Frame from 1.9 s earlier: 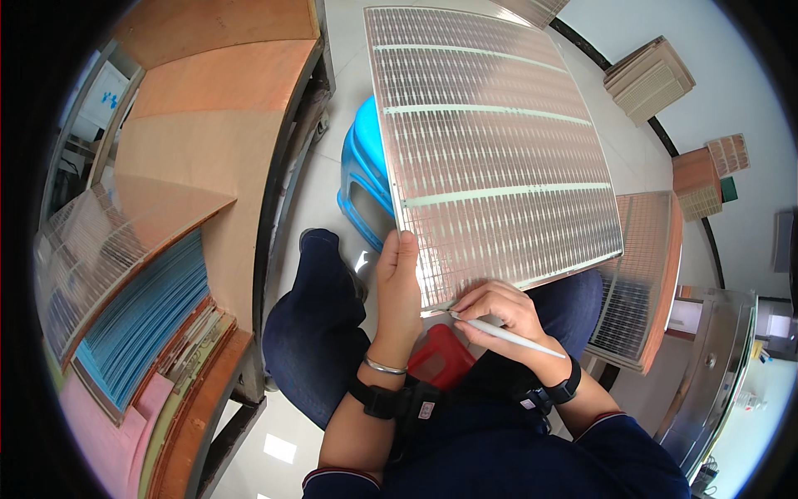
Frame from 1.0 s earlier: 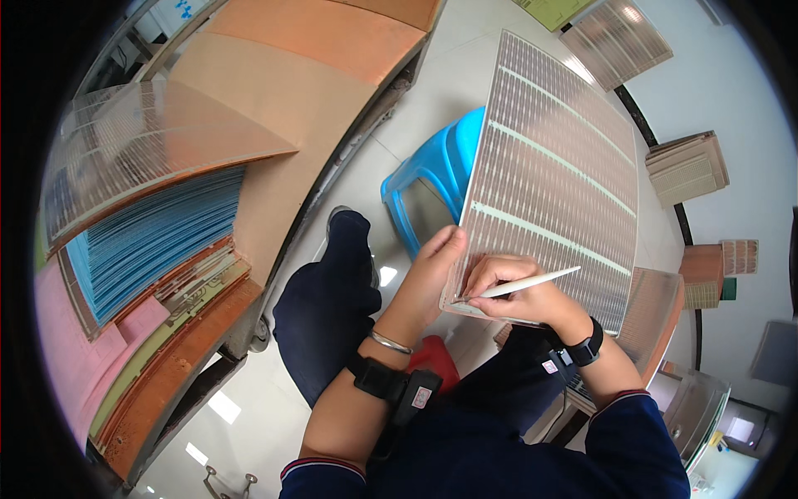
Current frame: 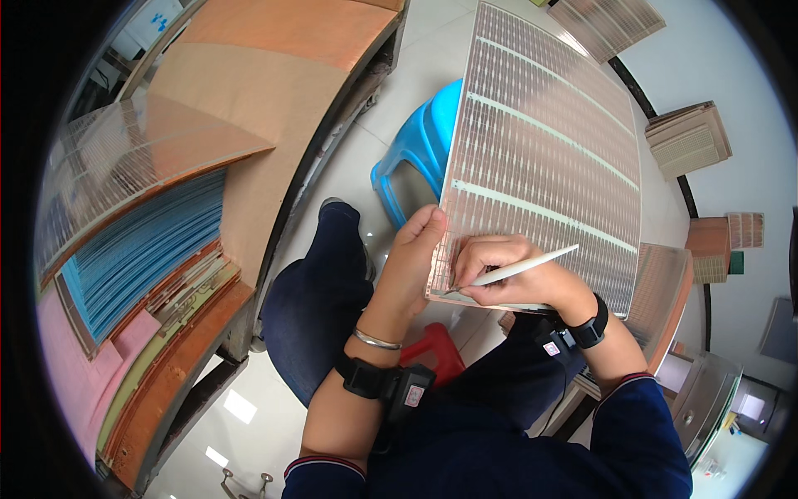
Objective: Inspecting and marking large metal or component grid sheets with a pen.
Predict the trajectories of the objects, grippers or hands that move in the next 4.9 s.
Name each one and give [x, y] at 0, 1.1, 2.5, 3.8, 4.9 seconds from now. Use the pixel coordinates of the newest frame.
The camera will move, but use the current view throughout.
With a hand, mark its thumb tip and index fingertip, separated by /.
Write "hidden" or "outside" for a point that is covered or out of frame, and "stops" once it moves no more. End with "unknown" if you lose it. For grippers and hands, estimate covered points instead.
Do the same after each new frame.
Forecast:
white pen-like tool: [517, 267] [524, 261] [531, 270] [534, 265] [538, 272]
right hand: [470, 292]/[475, 287] [481, 289]/[489, 279] [490, 292]/[501, 284] [491, 290]/[499, 284] [496, 294]/[507, 285]

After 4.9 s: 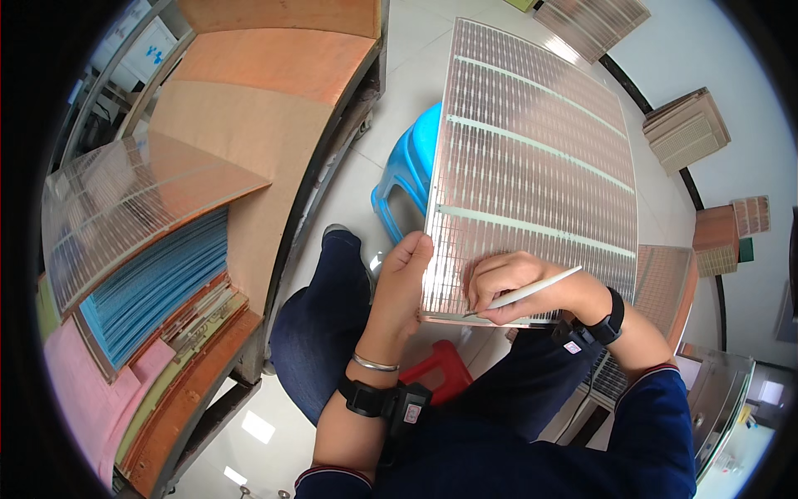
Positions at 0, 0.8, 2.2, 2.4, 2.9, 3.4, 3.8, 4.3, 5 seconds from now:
right hand: [486, 314]/[496, 305] [493, 316]/[506, 305] [493, 315]/[507, 305] [492, 314]/[507, 304] [493, 312]/[507, 305] [486, 315]/[491, 306] [490, 313]/[496, 309] [488, 312]/[496, 306] [472, 311]/[478, 306]

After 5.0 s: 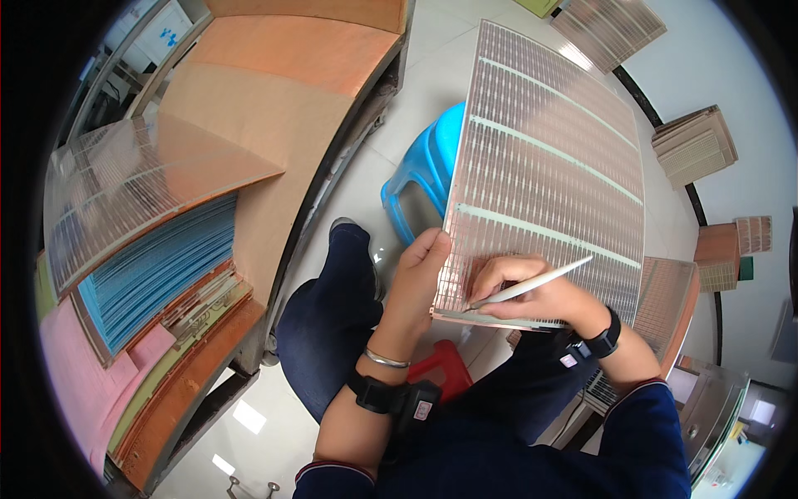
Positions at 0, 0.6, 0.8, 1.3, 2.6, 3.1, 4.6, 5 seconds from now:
white pen-like tool: [531, 283] [519, 304] [519, 308] [522, 304] [539, 306] [529, 327] [538, 323] [533, 328]
right hand: [484, 312]/[491, 307] [470, 311]/[482, 306] [473, 315]/[484, 308] [476, 317]/[486, 309] [489, 315]/[500, 311] [486, 322]/[496, 320] stops

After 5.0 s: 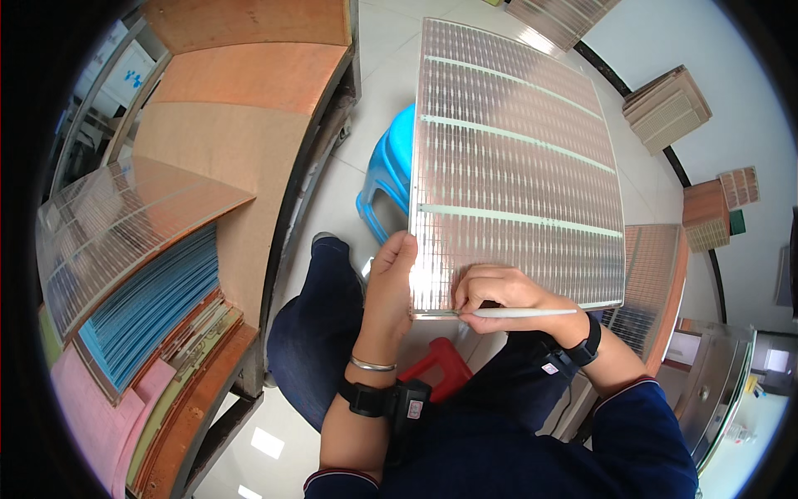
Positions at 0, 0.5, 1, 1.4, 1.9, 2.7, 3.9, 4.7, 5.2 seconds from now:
copper grid sheet with pale green stripes: [520, 168] [525, 172] [521, 174] [519, 176] [509, 169] [505, 169] [547, 187] [568, 185] [584, 91]
white pen-like tool: [514, 313] [536, 328] [582, 364] [505, 298] [501, 301] [512, 286] [640, 310] [631, 333] [584, 356]
left hand: [408, 234]/[429, 239] [409, 237]/[427, 239] [382, 223]/[399, 230] [372, 215]/[379, 234] [379, 216]/[378, 236] [388, 215]/[382, 230] [350, 206]/[361, 223] [340, 206]/[359, 225] [377, 292]/[383, 239]
right hand: [467, 318]/[479, 311] [499, 296]/[492, 281] [537, 356]/[525, 335] [467, 306]/[468, 298] [464, 310]/[460, 303] [477, 305]/[475, 298] [637, 281]/[627, 261] [628, 301]/[618, 279] [580, 324]/[574, 277]

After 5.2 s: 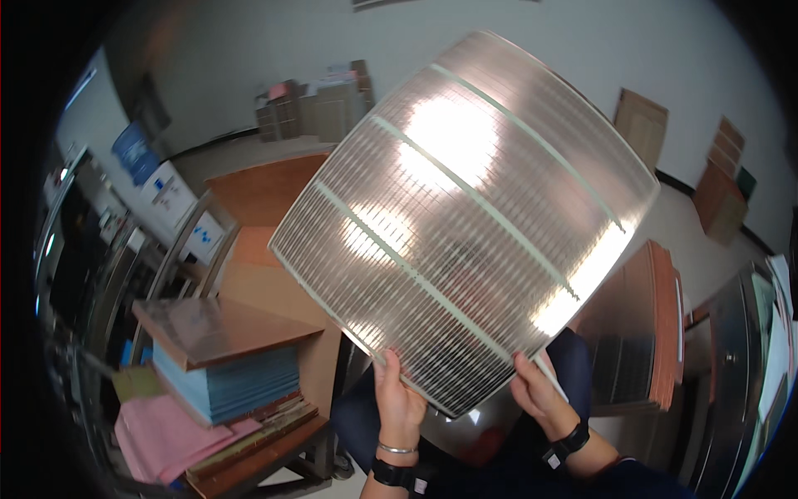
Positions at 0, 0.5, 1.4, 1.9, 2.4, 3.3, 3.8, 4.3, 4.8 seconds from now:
copper grid sheet with pale green stripes: [459, 215] [405, 292] [368, 221] [376, 216] [399, 222] [387, 192] [453, 246] [395, 230] [385, 237]
white pen-like tool: [550, 378] [634, 330] [567, 222] [595, 237] [604, 217] [601, 174] [593, 194] [587, 211] [579, 212]
left hand: [381, 352]/[385, 330] [292, 400]/[300, 385] [268, 349]/[275, 338] [275, 362]/[273, 348] [274, 364]/[282, 351] [245, 340]/[247, 320] [284, 310]/[300, 289] [288, 299]/[287, 278] [273, 298]/[274, 274]
right hand: [527, 353]/[520, 326] [615, 295]/[604, 281] [540, 207]/[529, 208] [565, 217]/[552, 215] [570, 194]/[552, 194] [568, 151]/[558, 152] [569, 139]/[554, 132] [584, 186]/[557, 177] [547, 188]/[541, 185]

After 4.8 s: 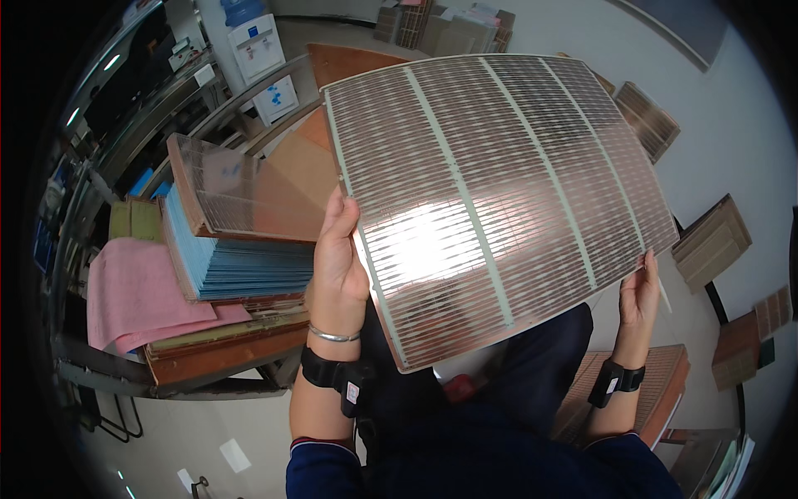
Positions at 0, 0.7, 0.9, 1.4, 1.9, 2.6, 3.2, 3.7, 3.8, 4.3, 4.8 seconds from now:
copper grid sheet with pale green stripes: [501, 202] [499, 203] [506, 205] [516, 208] [504, 193] [506, 193] [529, 217] [513, 198] [512, 190] [505, 181] [421, 112]
white pen-like tool: [662, 291] [655, 311] [647, 321] [641, 332] [640, 334] [644, 332] [636, 339] [631, 340] [630, 344] [648, 318] [640, 271]
left hand: [348, 198]/[361, 173] [366, 229]/[368, 201] [376, 249]/[374, 220] [390, 268]/[384, 235] [355, 269]/[350, 240] [333, 269]/[328, 243] [333, 275]/[330, 257] [323, 281]/[317, 263] [321, 282]/[315, 264] [325, 273]/[342, 262] [390, 227]/[398, 224]
right hand: [650, 251]/[648, 244] [644, 270]/[637, 260] [644, 281]/[636, 269] [641, 290]/[633, 275] [642, 291]/[632, 275] [643, 292]/[636, 276] [630, 299]/[619, 280] [622, 306]/[612, 286] [622, 310]/[614, 290] [645, 289]/[638, 271] [637, 246]/[629, 217]

